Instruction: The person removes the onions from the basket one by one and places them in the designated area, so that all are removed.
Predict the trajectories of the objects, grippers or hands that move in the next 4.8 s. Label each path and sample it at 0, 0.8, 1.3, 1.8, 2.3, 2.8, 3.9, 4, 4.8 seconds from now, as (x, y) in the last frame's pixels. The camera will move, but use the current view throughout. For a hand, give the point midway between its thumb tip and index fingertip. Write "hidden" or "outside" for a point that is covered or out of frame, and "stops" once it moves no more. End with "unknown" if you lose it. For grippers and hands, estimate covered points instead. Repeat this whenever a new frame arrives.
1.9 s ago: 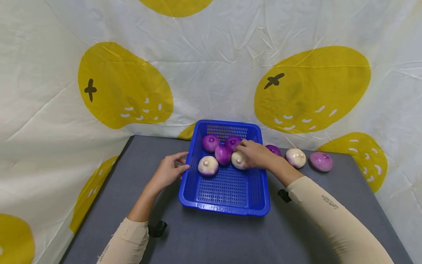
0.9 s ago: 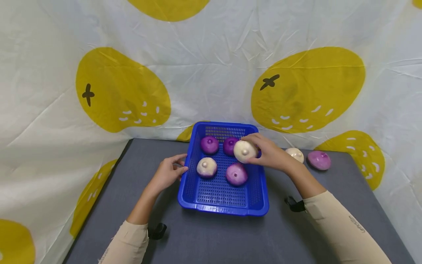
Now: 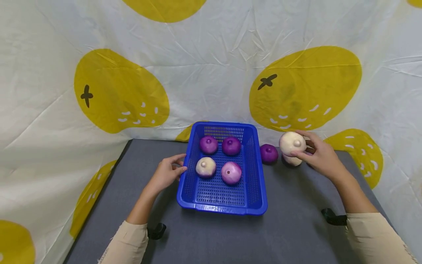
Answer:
white onion with purple base: (292, 144) (344, 143) (346, 153) (340, 158) (338, 158) stops
right hand: (299, 144) (354, 140) (361, 152) (354, 159) (355, 157) (355, 157) (301, 141) (291, 142) (235, 175)

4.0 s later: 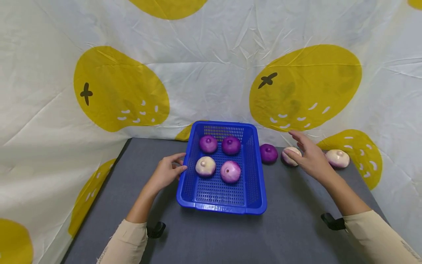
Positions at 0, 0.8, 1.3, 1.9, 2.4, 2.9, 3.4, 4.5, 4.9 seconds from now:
purple onion with pale pink base: (231, 172) (231, 172) (229, 174) (228, 175) (230, 160) (240, 147) (259, 141) (277, 169) (273, 172)
right hand: (291, 141) (234, 174) (233, 180) (230, 178) (231, 165) (243, 149) (264, 142) (285, 170) (280, 173)

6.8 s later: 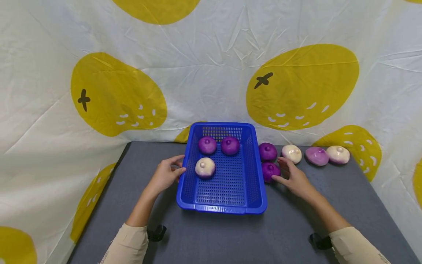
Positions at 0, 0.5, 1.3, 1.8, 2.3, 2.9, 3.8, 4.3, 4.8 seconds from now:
white onion with purple base: (205, 168) (205, 168) (205, 168) (205, 168) (205, 168) (205, 168) (208, 161) (217, 154) (242, 153)
right hand: (280, 168) (271, 146) (222, 136) (210, 156) (207, 165) (207, 167) (211, 161) (221, 155) (248, 154)

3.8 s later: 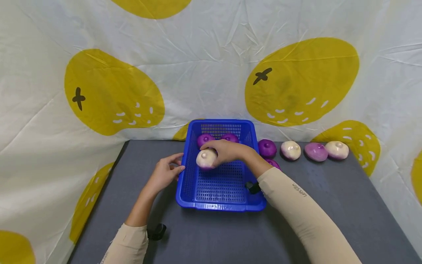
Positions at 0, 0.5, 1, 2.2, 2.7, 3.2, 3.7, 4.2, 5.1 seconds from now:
white onion with purple base: (207, 159) (217, 152) (242, 150) (294, 170) stops
right hand: (210, 159) (220, 153) (247, 151) (301, 169) (302, 170) (301, 170) (301, 168) (304, 166) (265, 142)

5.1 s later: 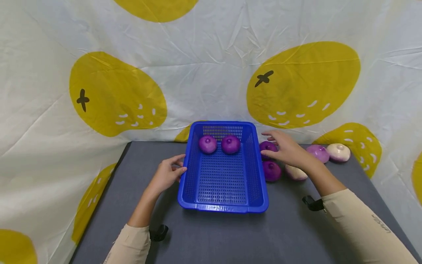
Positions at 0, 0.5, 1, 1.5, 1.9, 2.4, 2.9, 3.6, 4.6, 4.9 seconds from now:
dark purple onion: (231, 144) (231, 144) (231, 144) (231, 146) (230, 148) (229, 147) (231, 136) (257, 135) (319, 157) (327, 168)
right hand: (266, 144) (240, 134) (229, 136) (231, 140) (230, 144) (228, 144) (230, 132) (258, 132) (322, 154) (329, 163)

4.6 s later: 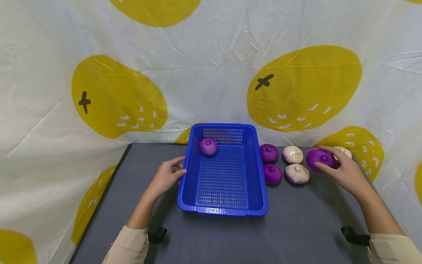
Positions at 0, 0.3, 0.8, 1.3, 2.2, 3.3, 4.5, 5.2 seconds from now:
dark purple onion: (320, 160) (328, 171) (326, 177) stops
right hand: (323, 157) (331, 166) (332, 171) (334, 172) (334, 172) (317, 157) (225, 135) (216, 141)

